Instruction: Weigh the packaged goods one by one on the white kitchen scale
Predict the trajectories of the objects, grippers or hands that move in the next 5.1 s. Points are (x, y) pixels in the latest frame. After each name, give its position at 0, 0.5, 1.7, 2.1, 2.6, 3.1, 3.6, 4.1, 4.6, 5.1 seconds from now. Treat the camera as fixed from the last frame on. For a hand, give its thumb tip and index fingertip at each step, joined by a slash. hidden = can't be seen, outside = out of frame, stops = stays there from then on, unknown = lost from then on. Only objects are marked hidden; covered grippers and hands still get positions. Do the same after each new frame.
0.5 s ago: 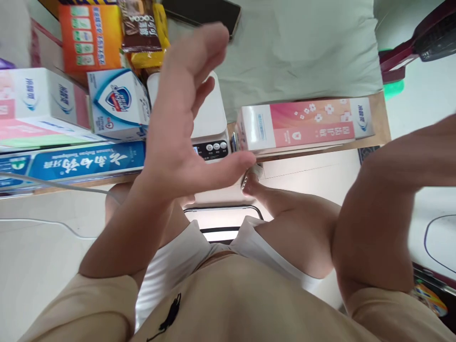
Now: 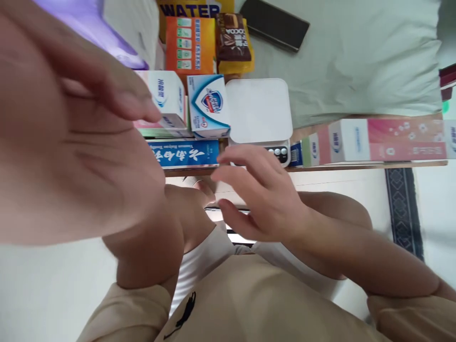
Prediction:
blue Yunnan Baiyao toothpaste box: (178, 154) (178, 154) (174, 194) (274, 164) (312, 126) (289, 121) (270, 100) (266, 97) (266, 97) (270, 94)
right hand: (223, 197)/(211, 181) (177, 179)/(166, 165) (218, 208)/(206, 205) (283, 219)/(302, 207) (270, 209)/(291, 206) (262, 196)/(292, 155) (254, 143)/(280, 112) (275, 178)/(269, 164) (281, 148)/(266, 115) (316, 86)/(324, 51)

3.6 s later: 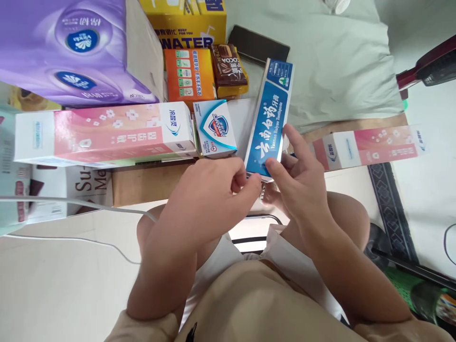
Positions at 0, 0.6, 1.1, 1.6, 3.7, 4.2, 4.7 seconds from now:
blue Yunnan Baiyao toothpaste box: (270, 119) (266, 116) (266, 116) (269, 113) (366, 84) (328, 124) (325, 128)
left hand: (254, 176)/(237, 198) (241, 188)/(223, 217) (268, 149)/(259, 163) (273, 145)/(265, 134) (360, 97)/(351, 78) (337, 132)/(329, 116) (381, 115)/(342, 158)
right hand: (262, 159)/(279, 128) (287, 190)/(277, 177) (287, 162)/(271, 136) (314, 112)/(319, 86) unknown

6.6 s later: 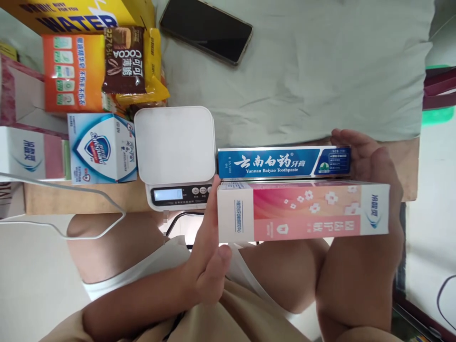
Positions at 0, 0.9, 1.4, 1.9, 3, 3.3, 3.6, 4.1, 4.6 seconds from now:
pink floral toothpaste box: (18, 152) (18, 152) (18, 152) outside (88, 190) (117, 176) (129, 160) (49, 194) (49, 194)

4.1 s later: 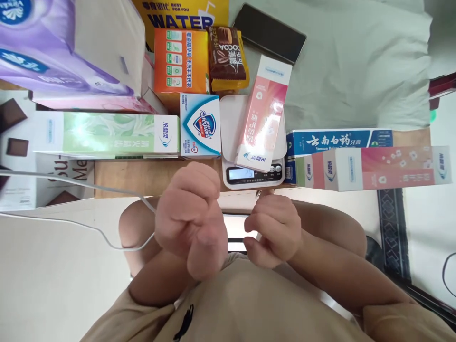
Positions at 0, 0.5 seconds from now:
left hand: (218, 226)/(193, 235) (216, 171)/(234, 190)
right hand: (250, 234)/(254, 237) (246, 226)/(256, 234)

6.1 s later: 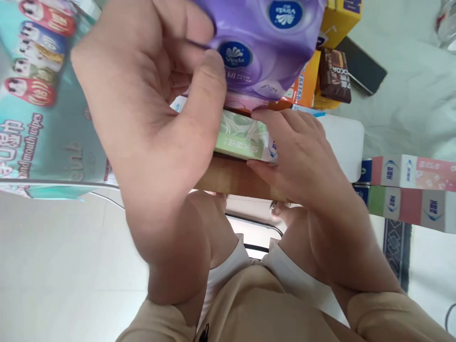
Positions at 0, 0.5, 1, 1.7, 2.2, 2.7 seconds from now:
light green toothpaste box: (227, 133) (340, 171) outside (424, 137) (400, 132) outside
right hand: (256, 158)/(248, 117) (330, 199)/(340, 128) outside (361, 182)/(358, 159) (337, 180)/(335, 159) (410, 209)/(419, 181)

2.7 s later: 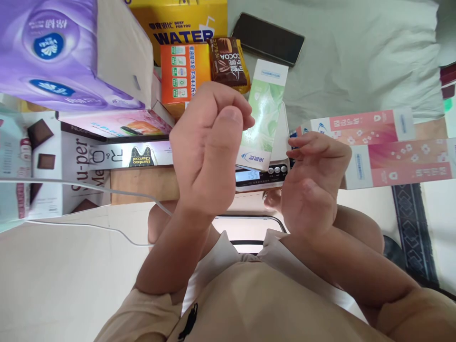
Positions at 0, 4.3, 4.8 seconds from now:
light green toothpaste box: (262, 114) (397, 111) (398, 110)
left hand: (222, 113)/(257, 125) (337, 109)/(330, 92) (337, 107)/(332, 96)

